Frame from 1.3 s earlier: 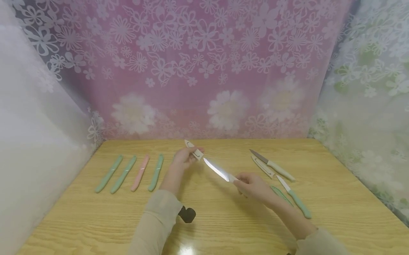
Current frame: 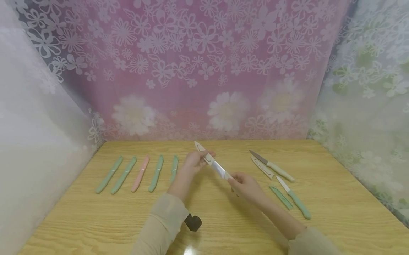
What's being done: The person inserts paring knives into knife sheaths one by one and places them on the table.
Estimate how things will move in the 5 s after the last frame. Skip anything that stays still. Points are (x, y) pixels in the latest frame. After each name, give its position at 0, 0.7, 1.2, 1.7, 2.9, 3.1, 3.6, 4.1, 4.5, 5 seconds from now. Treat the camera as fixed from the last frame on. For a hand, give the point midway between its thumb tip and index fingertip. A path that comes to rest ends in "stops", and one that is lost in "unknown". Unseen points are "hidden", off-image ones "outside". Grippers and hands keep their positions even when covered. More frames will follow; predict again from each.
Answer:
white-handled paring knife: (229, 178) (227, 176) (226, 175) (226, 174) (224, 172) (223, 172) (213, 176) (203, 174) (191, 179) (189, 180)
white knife sheath: (204, 153) (207, 154) (208, 155) (208, 155) (211, 158) (211, 159) (206, 156) (200, 153) (193, 159) (192, 162)
left hand: (213, 150) (216, 150) (216, 151) (217, 152) (219, 155) (219, 155) (216, 157) (208, 168) (197, 172) (196, 171)
right hand: (232, 180) (229, 178) (228, 177) (228, 176) (226, 175) (226, 175) (219, 187) (208, 186) (221, 184) (261, 185)

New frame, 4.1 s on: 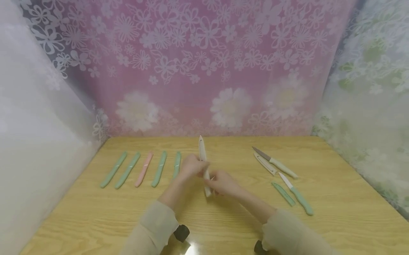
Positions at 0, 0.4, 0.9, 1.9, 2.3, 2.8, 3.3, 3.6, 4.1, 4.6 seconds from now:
white-handled paring knife: (206, 170) (193, 175) stops
white knife sheath: (203, 149) (195, 155) (195, 158) stops
green-handled paring knife: (293, 189) (293, 189) (293, 189) (296, 192) (295, 192) (296, 195) (293, 194) (289, 188) (272, 179) (264, 180)
green knife sheath: (284, 193) (284, 193) (284, 193) (284, 193) (284, 196) (275, 199) (267, 194) (257, 182) (240, 166) (234, 161)
left hand: (211, 165) (199, 168) (199, 167) (279, 187) (282, 198) (276, 197) (264, 192) (257, 183) (243, 164) (237, 158)
right hand: (210, 182) (224, 180) (264, 182) (302, 192) (301, 193) (302, 197) (300, 199) (294, 192) (275, 181) (268, 182)

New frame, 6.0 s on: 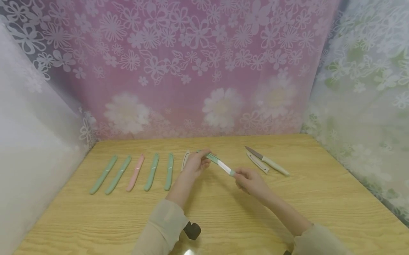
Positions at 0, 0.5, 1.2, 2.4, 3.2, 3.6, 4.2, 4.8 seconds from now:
green-handled paring knife: (234, 174) (234, 173) (235, 174) (222, 170) (206, 174) (206, 173) (200, 173) (200, 173)
green knife sheath: (210, 157) (212, 158) (216, 161) (215, 156) (205, 160) (204, 160) stops
left hand: (215, 151) (219, 153) (223, 156) (224, 169) (207, 171) (206, 171) (238, 167) (271, 177)
right hand: (237, 176) (235, 175) (235, 176) (224, 185) (238, 185) (249, 184) (275, 163) (276, 163)

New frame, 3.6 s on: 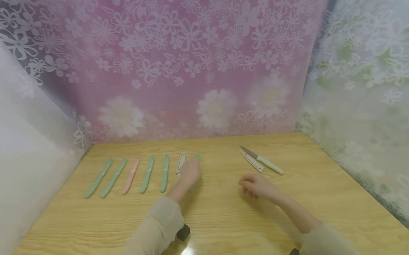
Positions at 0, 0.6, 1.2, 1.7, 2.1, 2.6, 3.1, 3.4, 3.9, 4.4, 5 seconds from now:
cream-handled paring knife: (261, 159) (261, 159) (261, 160) (261, 161) (261, 160) (260, 162) (260, 162) (257, 166) (253, 174) (251, 176) (244, 178)
cream knife sheath: (252, 161) (252, 161) (253, 163) (241, 165) (233, 174) (233, 178) (221, 168) (213, 165) (203, 167) (202, 170) (198, 167)
left hand: (201, 172) (232, 167) (265, 177) (255, 174) (246, 174) (240, 180) (233, 169) (224, 164) (216, 167) (215, 169) (206, 164)
right hand: (243, 184) (268, 162) (270, 162) (269, 162) (269, 162) (268, 164) (266, 165) (263, 169) (259, 177) (256, 178) (250, 179)

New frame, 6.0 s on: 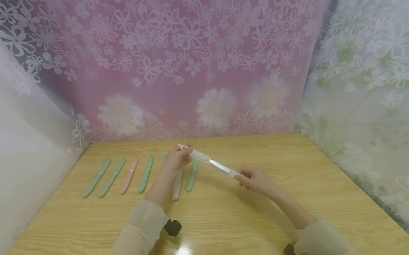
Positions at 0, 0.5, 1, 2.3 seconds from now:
cream knife sheath: (194, 154) (201, 156) (205, 159) hidden
left hand: (198, 148) (205, 149) (209, 152) unknown
right hand: (239, 177) (235, 177) (231, 179) unknown

